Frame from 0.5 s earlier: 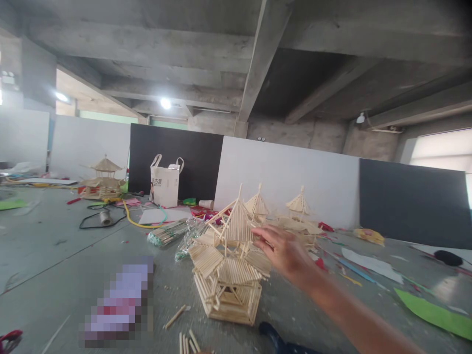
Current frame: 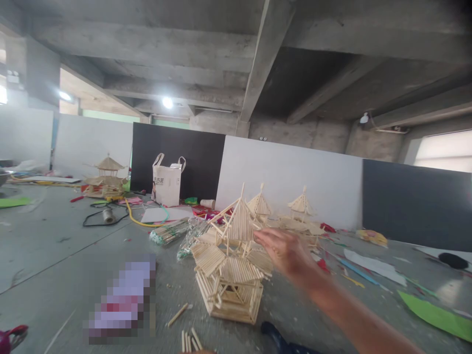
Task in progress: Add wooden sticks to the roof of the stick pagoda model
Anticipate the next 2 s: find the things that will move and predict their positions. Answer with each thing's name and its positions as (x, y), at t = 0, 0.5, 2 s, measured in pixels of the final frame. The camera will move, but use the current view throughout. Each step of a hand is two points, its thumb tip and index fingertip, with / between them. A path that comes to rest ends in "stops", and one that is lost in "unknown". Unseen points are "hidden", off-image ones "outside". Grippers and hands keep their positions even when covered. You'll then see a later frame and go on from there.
right hand: (261, 239)/(251, 238) (259, 239)/(249, 230) (254, 228)/(250, 229)

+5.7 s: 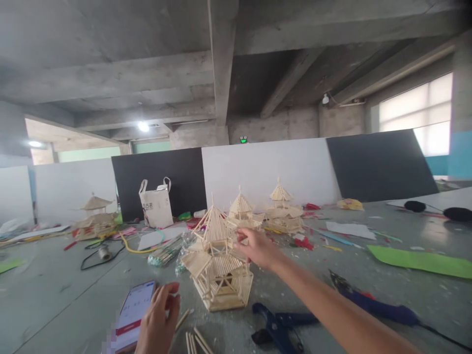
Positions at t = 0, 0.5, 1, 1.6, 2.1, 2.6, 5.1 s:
left hand: (178, 296)/(179, 290) (177, 296)/(179, 290) (176, 266)/(181, 270) (180, 249)/(195, 256) (181, 261)/(198, 272) (185, 290)/(196, 294) (210, 337)/(211, 346)

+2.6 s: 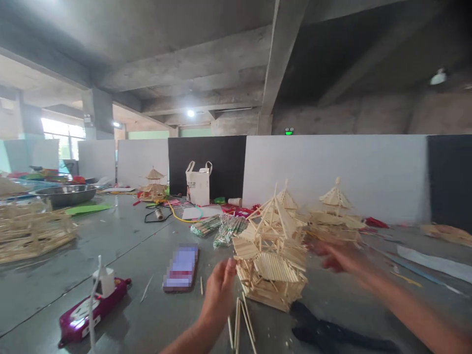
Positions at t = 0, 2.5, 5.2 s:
thin wooden stick: hidden (250, 313) (241, 289)
left hand: (233, 260)/(239, 267) (257, 306)/(255, 313) (245, 284)/(245, 290)

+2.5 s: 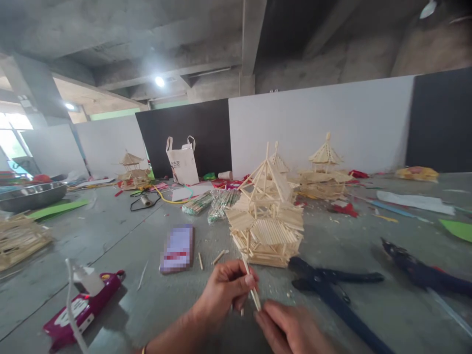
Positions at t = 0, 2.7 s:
thin wooden stick: (251, 282) (239, 261)
left hand: (257, 275)/(255, 280) (242, 256)/(243, 260)

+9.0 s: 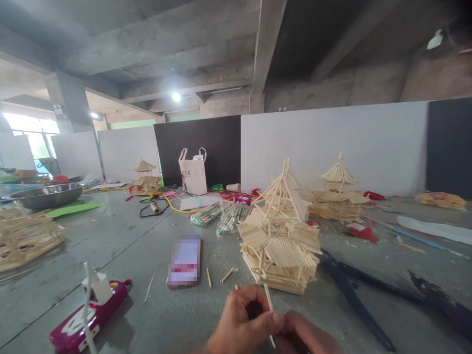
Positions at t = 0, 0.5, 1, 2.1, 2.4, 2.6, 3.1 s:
thin wooden stick: (271, 309) (272, 309) hidden (280, 197) stops
left hand: (285, 315)/(270, 320) (285, 320)/(272, 326) (248, 273)/(261, 314) (260, 278)/(263, 315) (261, 278)/(264, 316) (262, 280)/(264, 318) (263, 281)/(265, 318)

